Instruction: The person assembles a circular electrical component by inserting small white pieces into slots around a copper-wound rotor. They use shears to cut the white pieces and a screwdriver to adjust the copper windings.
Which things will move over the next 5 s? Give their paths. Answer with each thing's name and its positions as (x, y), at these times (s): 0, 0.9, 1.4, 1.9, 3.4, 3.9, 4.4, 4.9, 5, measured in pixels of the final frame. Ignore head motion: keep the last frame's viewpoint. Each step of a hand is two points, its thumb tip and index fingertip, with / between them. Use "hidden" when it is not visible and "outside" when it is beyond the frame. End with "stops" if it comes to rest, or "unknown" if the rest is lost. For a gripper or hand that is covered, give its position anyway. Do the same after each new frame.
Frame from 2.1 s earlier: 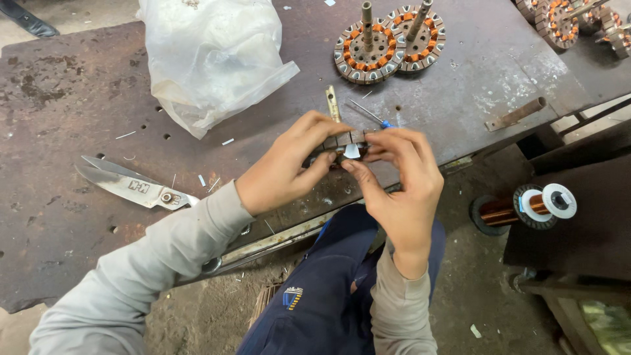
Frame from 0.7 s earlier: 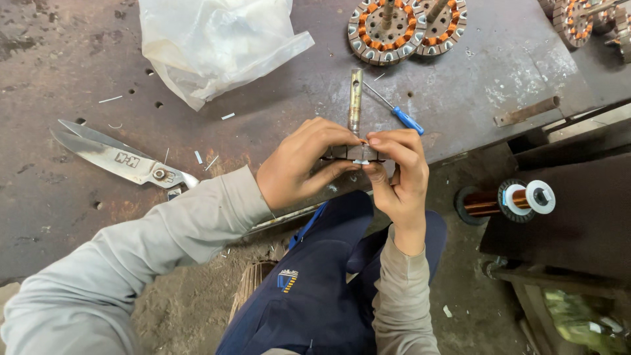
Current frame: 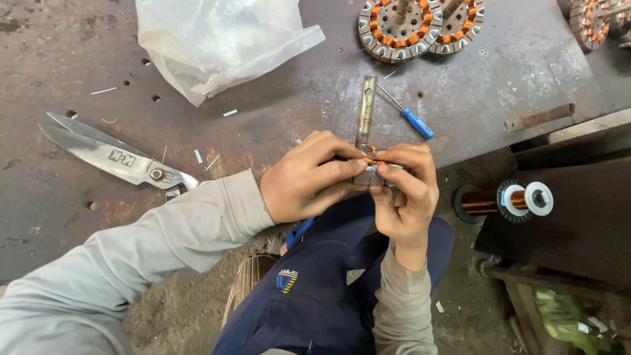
copper-wound rotor with shaft: (365, 170) (364, 170) (366, 169) (363, 164) (359, 122) (351, 118) (338, 108) (330, 108) (330, 108)
blue-handled screwdriver: (406, 112) (406, 112) (406, 112) (406, 112) (414, 108) (435, 172) (326, 173) (320, 159) (320, 158)
left hand: (353, 193)/(363, 165) (353, 193)/(359, 165) (350, 190)/(363, 168) (350, 180)/(358, 154) (344, 127)/(345, 95) (330, 118)/(329, 87) (317, 101)/(310, 69) (269, 46)/(268, 37) (208, 59)/(211, 55)
right hand: (364, 181)/(385, 167) (362, 188)/(388, 170) (370, 173)/(391, 175) (364, 172)/(388, 154) (414, 129)/(435, 113) (457, 201)/(467, 194) (348, 201)/(354, 192) (327, 195)/(337, 178) (308, 216)/(316, 197)

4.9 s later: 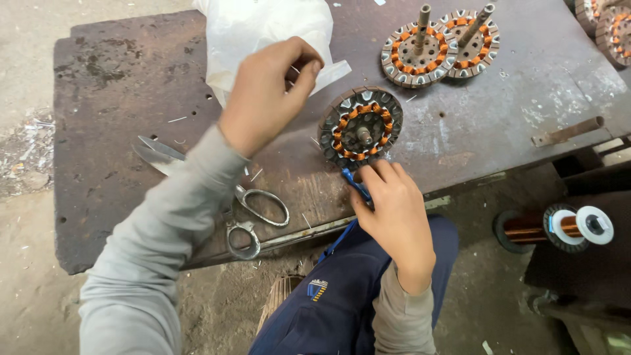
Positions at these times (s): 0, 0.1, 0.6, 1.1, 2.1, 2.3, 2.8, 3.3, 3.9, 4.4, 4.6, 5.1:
blue-handled screwdriver: (347, 174) (347, 172) (334, 173) stops
large metal shears: (229, 189) (229, 189) (217, 187) (239, 194) (265, 243) (265, 249) (259, 250) (263, 256) (264, 254) (263, 244) (245, 235) (185, 191)
small white insulation piece: hidden hidden hidden hidden (211, 249) (237, 245) (240, 243) (242, 240) (246, 254) (242, 265) (169, 280) (164, 286)
left hand: (306, 73)/(305, 67) (260, 85)/(262, 83) (254, 83)/(249, 81) (255, 89)/(249, 83) (212, 249)/(207, 230) (234, 253)/(229, 235) (241, 250)/(237, 235) (241, 248)/(240, 236) (248, 257)/(248, 246) (230, 273)/(224, 263) (168, 291)/(159, 278) (157, 300)/(148, 279)
right hand: (351, 194)/(359, 179) (334, 209)/(340, 191) (251, 255)/(235, 224) (263, 267)/(269, 246) (247, 300)/(250, 277) (244, 304)/(253, 278) (236, 306)/(253, 272) (247, 289)/(261, 287) (238, 297)/(256, 275) (242, 287)/(264, 285) (239, 305)/(264, 281) (200, 258)/(200, 212)

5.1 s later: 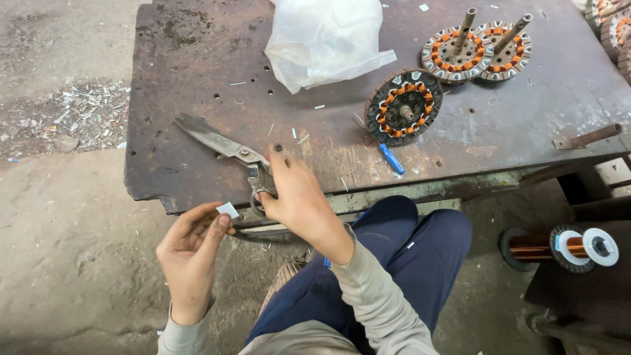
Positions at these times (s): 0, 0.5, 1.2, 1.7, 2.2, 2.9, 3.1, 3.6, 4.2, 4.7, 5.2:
large metal shears: (240, 152) (242, 166) (230, 158) stops
small white insulation piece: (228, 210) (224, 196) (293, 194) (338, 195) (346, 189) (353, 185) (352, 185) hidden hidden hidden (353, 184)
left hand: (222, 220)/(216, 203) (217, 203)/(217, 190) (285, 205)/(283, 190) (336, 200)/(328, 200) (343, 190)/(339, 183) (346, 186)/(347, 179) (346, 187)/(346, 180) (347, 191)/(348, 185) (346, 187)/(347, 184) stops
right hand: (259, 194)/(267, 156) (251, 220)/(253, 188) (305, 203)/(303, 191) (344, 196)/(344, 190) (350, 197)/(356, 186) (351, 192)/(359, 180) stops

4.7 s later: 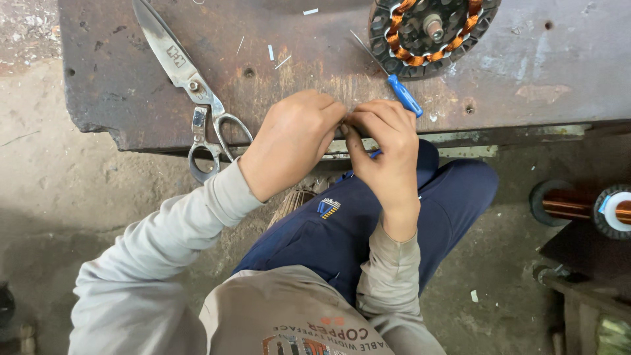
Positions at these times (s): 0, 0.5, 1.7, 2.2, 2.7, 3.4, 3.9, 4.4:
copper-wound rotor with shaft: (433, 25) (433, 25) (523, 26) (494, 59) (500, 64) (508, 82) (496, 87) (507, 81)
small white insulation piece: hidden (343, 127) (497, 34) (510, 68) (511, 54) (520, 78) (510, 85) hidden
left hand: (334, 126)/(333, 123) (335, 127)/(333, 121) (461, 49)/outside (480, 88)/(509, 34) (480, 82)/(508, 42) (483, 108)/(507, 66) (479, 114)/(504, 70) (483, 101)/(522, 50)
right hand: (348, 131)/(351, 119) (344, 132)/(354, 122) (499, 35)/(526, 25) (508, 73)/(555, 37) (508, 70)/(548, 56) (504, 91)/(549, 81) (495, 103)/(539, 87) (507, 78)/(551, 64)

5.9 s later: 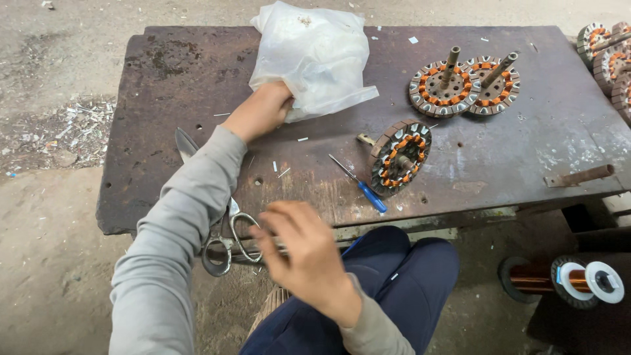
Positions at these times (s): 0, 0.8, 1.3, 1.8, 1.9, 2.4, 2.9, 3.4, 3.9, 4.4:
large metal shears: (225, 201) (235, 223) (237, 269) (240, 263) (240, 260) (239, 256) (238, 262) (247, 253) (260, 164) (237, 150)
small white insulation piece: hidden hidden (155, 225) (198, 234) (205, 232) (213, 233) (216, 238) (211, 240) (202, 241) (234, 231)
left hand: (292, 103)/(298, 93) (276, 89)/(268, 84) (164, 219)/(169, 204) (208, 237)/(207, 218) (211, 237)/(209, 220) (213, 240)/(209, 230) (216, 243)/(213, 234) (216, 245)/(212, 236) (199, 248)/(196, 237) (225, 244)/(225, 227)
right hand: (267, 232)/(273, 219) (228, 287)/(253, 262) (229, 320)/(233, 317) (227, 308)/(231, 288) (223, 308)/(232, 287) (216, 295)/(241, 287) (212, 296)/(233, 278) (229, 278)/(248, 280) (269, 209)/(285, 193) (247, 233)/(242, 221)

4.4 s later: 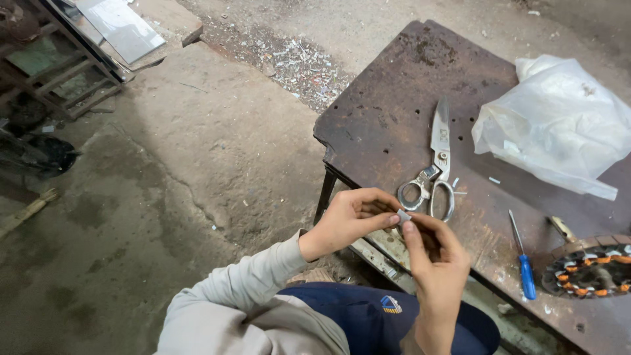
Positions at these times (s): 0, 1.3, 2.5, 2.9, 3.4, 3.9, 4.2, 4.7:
copper-wound rotor with shaft: (592, 268) (592, 268) (592, 268) (592, 268) (592, 268) (592, 268) (592, 268) (599, 290)
small white insulation piece: (403, 216) (489, 264) hidden hidden hidden (482, 263) (522, 279) (614, 283)
left hand: (393, 219)/(399, 207) (482, 264)/(491, 256) (470, 265)/(480, 257) (468, 261)/(480, 256) (465, 261)/(478, 258) (471, 260)/(478, 257) (508, 264)/(520, 254) (562, 285)/(583, 261)
right hand: (411, 226)/(415, 214) (486, 273)/(497, 268) (478, 268)/(491, 264) (476, 271)/(489, 265) (474, 271)/(486, 263) (471, 269)/(491, 264) (522, 285)/(538, 285) (609, 286)/(626, 281)

